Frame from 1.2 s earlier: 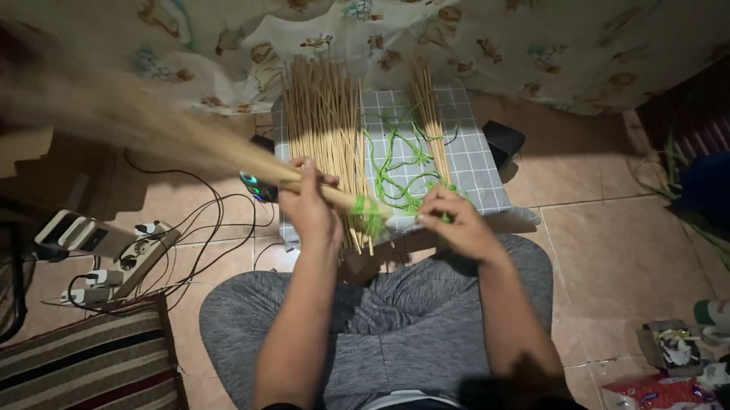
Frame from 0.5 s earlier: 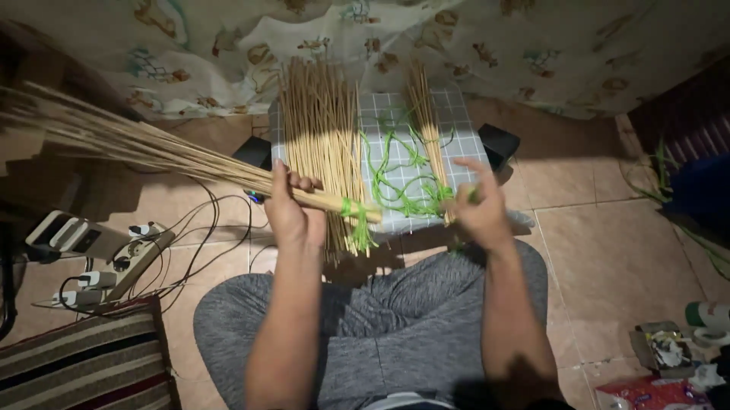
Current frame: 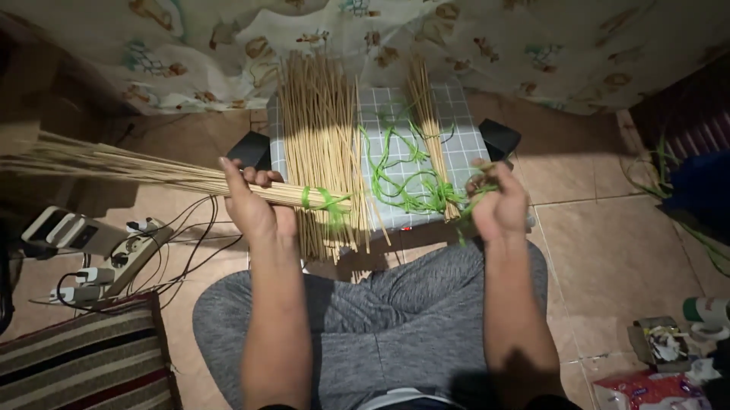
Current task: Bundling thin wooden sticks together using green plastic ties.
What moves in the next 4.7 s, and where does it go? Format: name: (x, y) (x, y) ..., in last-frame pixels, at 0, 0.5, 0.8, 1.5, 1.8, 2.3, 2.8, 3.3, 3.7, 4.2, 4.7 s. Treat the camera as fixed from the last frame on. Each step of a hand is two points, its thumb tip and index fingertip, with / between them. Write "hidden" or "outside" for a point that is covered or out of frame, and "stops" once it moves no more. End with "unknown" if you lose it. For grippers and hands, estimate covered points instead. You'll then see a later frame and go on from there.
long bundle of thin wooden sticks: (182, 177) (192, 176) (204, 173) (241, 157) (182, 188) (322, 158) (359, 176) (328, 151) (322, 155) hidden hidden
green plastic tie: (328, 206) (353, 207) (365, 218) (399, 213) (460, 187) (411, 82) (433, 146) stops
left hand: (218, 162)/(235, 167) (256, 163)/(272, 170) (261, 167)/(277, 173) (295, 168)/(305, 173) (225, 171)/(247, 183) (367, 180)/(374, 186) (382, 187)/(378, 197) (346, 181)/(316, 159) (338, 178)/(305, 152) (368, 189)/(339, 163) (367, 200)/(358, 168)
right hand: (496, 164)/(491, 173) (421, 200)/(425, 176) (391, 237)/(379, 229) (400, 215)/(393, 211) (447, 171)/(446, 176) (407, 81)/(408, 76) (389, 235)/(397, 194) (370, 255)/(386, 210) (381, 247)/(388, 215) (381, 241)/(377, 223) (455, 189)/(461, 176)

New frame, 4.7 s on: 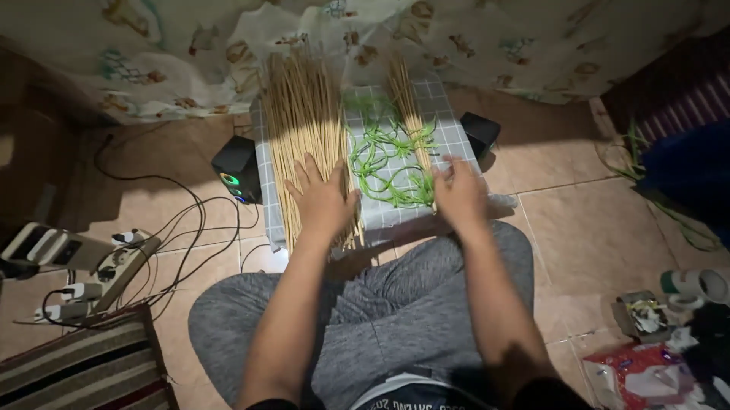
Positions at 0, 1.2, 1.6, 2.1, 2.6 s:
small tied bundle of wooden sticks: (416, 134) (476, 135) (464, 118) (435, 94) (470, 125)
left hand: (352, 194)/(342, 163) (358, 192)/(343, 168) (368, 180)/(351, 160) (375, 177)/(368, 162) (359, 168)/(347, 141)
right hand: (436, 178)/(442, 166) (491, 202)/(507, 185) (477, 206)/(494, 179) (482, 188)/(497, 151) (483, 212)/(502, 188)

